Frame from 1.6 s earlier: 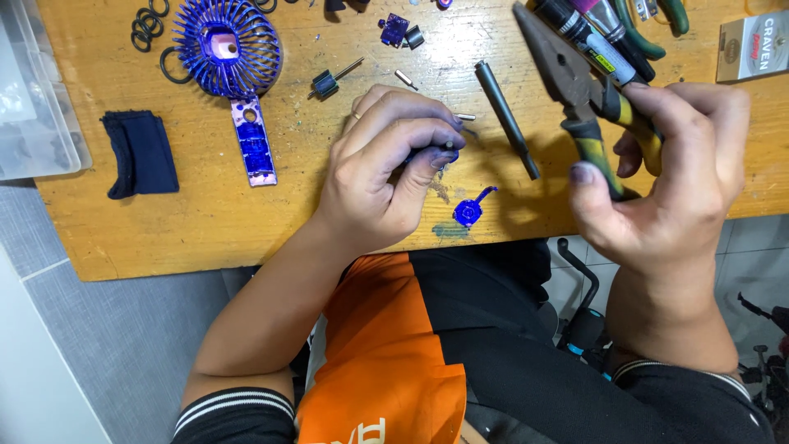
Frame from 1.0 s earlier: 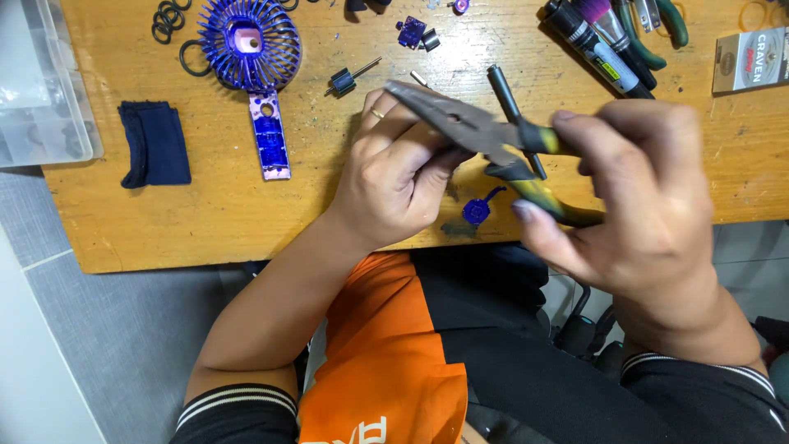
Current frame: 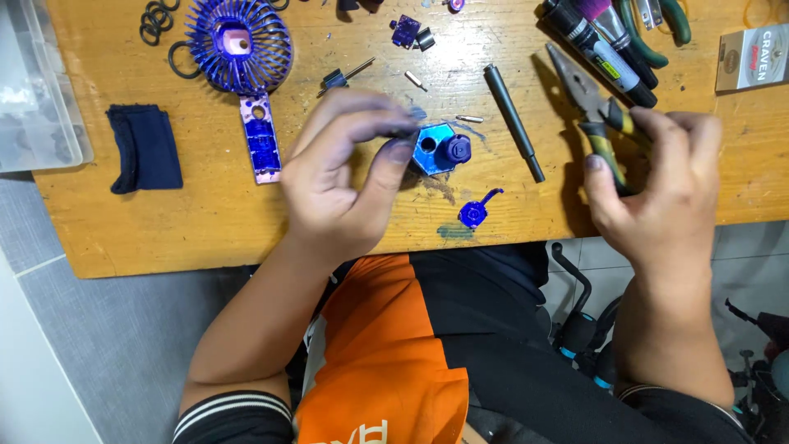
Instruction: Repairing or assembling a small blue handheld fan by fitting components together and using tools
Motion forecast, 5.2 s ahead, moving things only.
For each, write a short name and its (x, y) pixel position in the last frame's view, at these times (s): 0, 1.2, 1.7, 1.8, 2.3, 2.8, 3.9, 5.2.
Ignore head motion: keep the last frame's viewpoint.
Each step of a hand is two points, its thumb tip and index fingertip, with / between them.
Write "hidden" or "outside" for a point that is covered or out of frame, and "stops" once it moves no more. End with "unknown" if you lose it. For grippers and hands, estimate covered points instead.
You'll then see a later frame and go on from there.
long-nose pliers with yellow-black handles: (597, 113) hidden (634, 125) stops
blue motor housing: (456, 150) (489, 86) (469, 97) (468, 99) (471, 92) (466, 80) (446, 60) (457, 83)
round blue motor end cap: (460, 147) (507, 75) (490, 98) (490, 101) (491, 95) (487, 80) (494, 75) (477, 83)
left hand: (408, 139)/(413, 125) (396, 65)/(419, 40) (438, 96)/(439, 84) (433, 96)/(438, 86) (434, 103)/(443, 65) (460, 97)/(465, 36) (433, 79)/(446, 34) (441, 94)/(454, 54)
right hand: (600, 159)/(642, 110) (499, 104)/(492, 51) (473, 127)/(486, 68) (471, 131)/(487, 73) (474, 122)/(490, 68) (472, 105)/(482, 58) (484, 96)/(495, 57) (464, 97)/(468, 61)

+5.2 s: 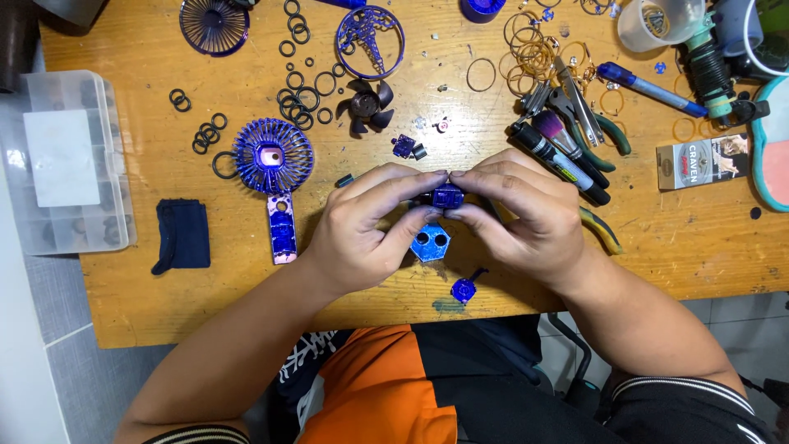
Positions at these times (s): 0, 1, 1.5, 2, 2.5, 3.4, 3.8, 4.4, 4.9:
blue motor housing: (444, 197) (443, 196) (442, 195) (437, 189) (440, 186) (427, 179) (417, 184) (429, 185) (421, 176)
round blue motor end cap: (459, 197) (458, 195) (456, 196) (450, 189) (454, 186) (461, 179) (452, 163) stops
left hand: (432, 203)/(441, 177) (434, 204)/(444, 177) (432, 202)/(439, 178) (426, 196)/(432, 169) (424, 196)/(433, 166) (419, 194)/(420, 161) (399, 196)/(427, 160) (414, 202)/(431, 162) (417, 201)/(418, 147)
right hand: (450, 206)/(451, 180) (451, 203)/(454, 180) (448, 206)/(452, 180) (446, 202)/(446, 173) (446, 195)/(456, 170) (462, 188)/(468, 161) (452, 173)/(455, 148) (465, 204)/(474, 175) (560, 154)/(555, 144)

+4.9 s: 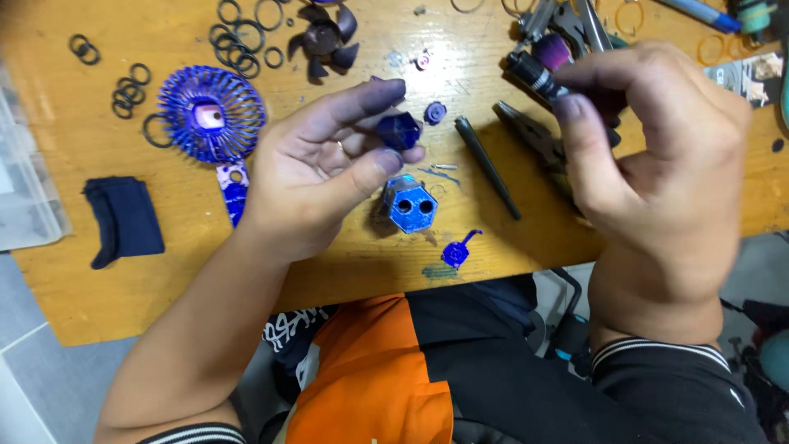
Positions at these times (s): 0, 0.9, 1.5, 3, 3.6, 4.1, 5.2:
blue motor housing: (398, 131) (415, 149) (417, 151) (420, 163) (423, 164) (421, 165) (300, 73)
dark metal punch rod: (488, 169) (594, 130) (549, 169) (546, 183) (560, 218) (543, 198) (483, 111)
left hand: (396, 164)/(393, 93) (408, 167)/(414, 127) (410, 163)/(415, 129) (412, 170)/(424, 142) (408, 169)/(427, 144) (413, 170)/(424, 144) (323, 91)/(290, 53)
right hand: (572, 91)/(567, 78) (615, 123)/(642, 82) (539, 177)/(554, 146) (526, 194)/(549, 169) (529, 219)/(583, 212) (526, 212)/(549, 185) (482, 128)/(484, 71)

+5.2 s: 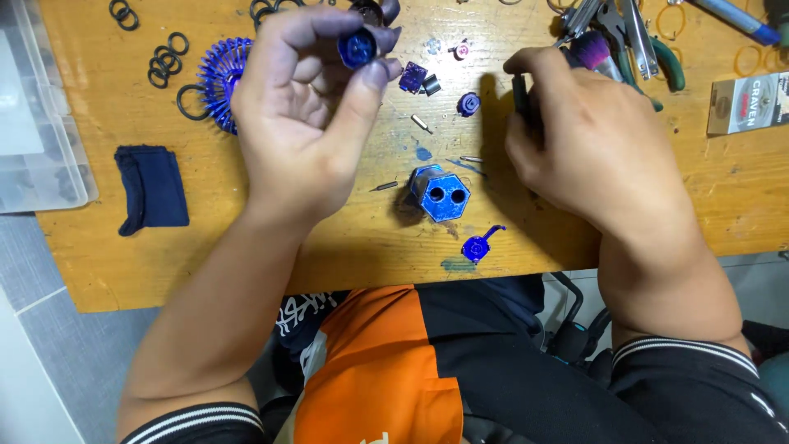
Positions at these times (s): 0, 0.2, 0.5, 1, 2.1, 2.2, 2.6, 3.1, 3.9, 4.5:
long-nose pliers with yellow-black handles: (578, 114) (578, 114) (578, 114) (578, 114) (578, 114) (578, 114) (605, 96) (619, 95) stops
blue motor housing: (357, 48) (354, 38) (381, 53) (403, 71) (441, 115) (443, 119) (445, 115) (454, 128) (459, 139) (457, 139)
dark metal punch rod: (524, 105) (518, 108) hidden hidden (525, 136) stops
small dark ring magnet: (430, 84) (430, 84) (430, 84) hidden hidden hidden hidden (494, 131) (492, 138) (477, 135)
left hand: (378, 69)/(351, 27) (375, 62)/(348, 20) (396, 89)/(384, 40) (409, 100)/(409, 55) (437, 139)/(445, 95) (438, 143)/(446, 101) (443, 137)/(454, 91) (443, 138)/(453, 104) (442, 147)/(456, 118) (449, 146)/(462, 117)
right hand: (520, 122)/(527, 64) (508, 112)/(521, 88) (476, 110)/(469, 85) (473, 99)/(484, 97) (561, 178)/(559, 169) (563, 175)/(563, 166) (580, 100)/(568, 90) (493, 137)/(501, 120) (486, 155)/(498, 126) (478, 148)/(482, 119)

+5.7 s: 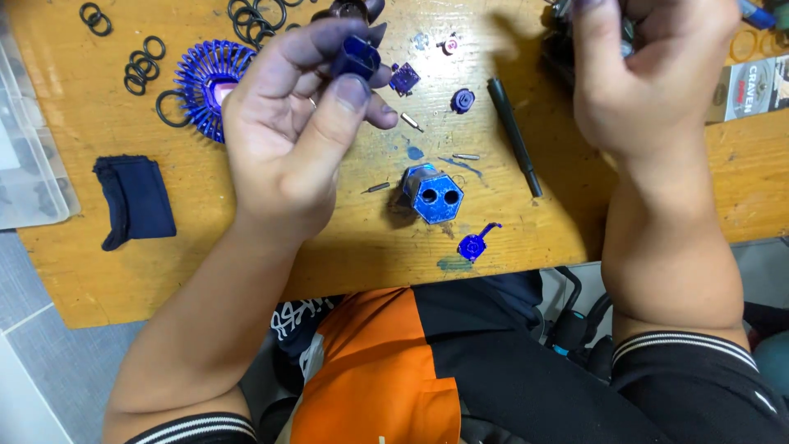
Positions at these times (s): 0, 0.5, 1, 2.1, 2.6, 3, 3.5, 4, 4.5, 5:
blue motor housing: (356, 59) (361, 86) (291, 56) hidden hidden (426, 193) (405, 172) (404, 180) (363, 149) (365, 151)
hexagonal metal block with two holes: (435, 196) (435, 196) (435, 196) (450, 157) (494, 22) (508, 24) stops
black marker: hidden (604, 56) (574, 64) hidden hidden (614, 65) (705, 36) hidden hidden hidden
bunch of small metal bits: (572, 3) (572, 3) (572, 3) (572, 3) (572, 3) (572, 3) (572, 3) (578, 12) (561, 25) (603, 5)
left hand: (358, 87)/(350, 33) (361, 100)/(358, 56) (279, 61)/(284, 21) unknown
right hand: outside/(620, 31) (625, 74)/(620, 32) (553, 81)/(572, 7) (459, 181)/(459, 112) (502, 42)/outside (566, 86)/outside (682, 70)/(694, 15) (596, 23)/outside (563, 49)/outside outside

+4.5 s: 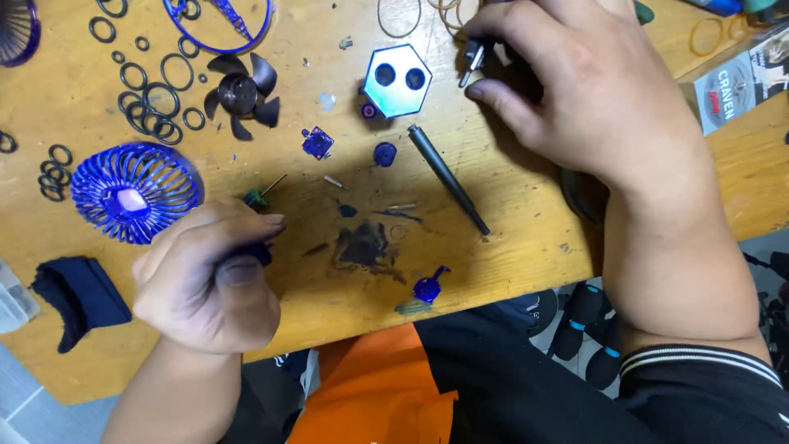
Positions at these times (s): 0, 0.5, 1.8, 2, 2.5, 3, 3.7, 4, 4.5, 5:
blue motor housing: (250, 255) (250, 260) hidden hidden hidden hidden (315, 212) (330, 215) (341, 221) (341, 241)
small silver metal cylinder: hidden hidden hidden hidden hidden hidden hidden (361, 233) (349, 239) (350, 248)
bunch of small metal bits: (475, 57) (514, 32) (479, 107) (480, 105) (478, 88) (467, 90) (446, 133) stops
left hand: (235, 256)/(265, 226) (234, 267)/(266, 233) (272, 234)/(306, 216) (274, 238)/(305, 214) (266, 243)/(304, 220) (264, 239)/(303, 225) (309, 228)/(325, 177) (330, 235)/(332, 190) (342, 239)/(334, 194) (348, 255)/(337, 217)
right hand: (482, 82)/(479, 27) outside (487, 104)/(472, 77) (491, 108)/(478, 69) (504, 78)/(505, 65) (493, 108)/(505, 80) (384, 281)/(385, 263) (365, 253)/(369, 217) (349, 255)/(347, 224) (349, 264)/(345, 226)

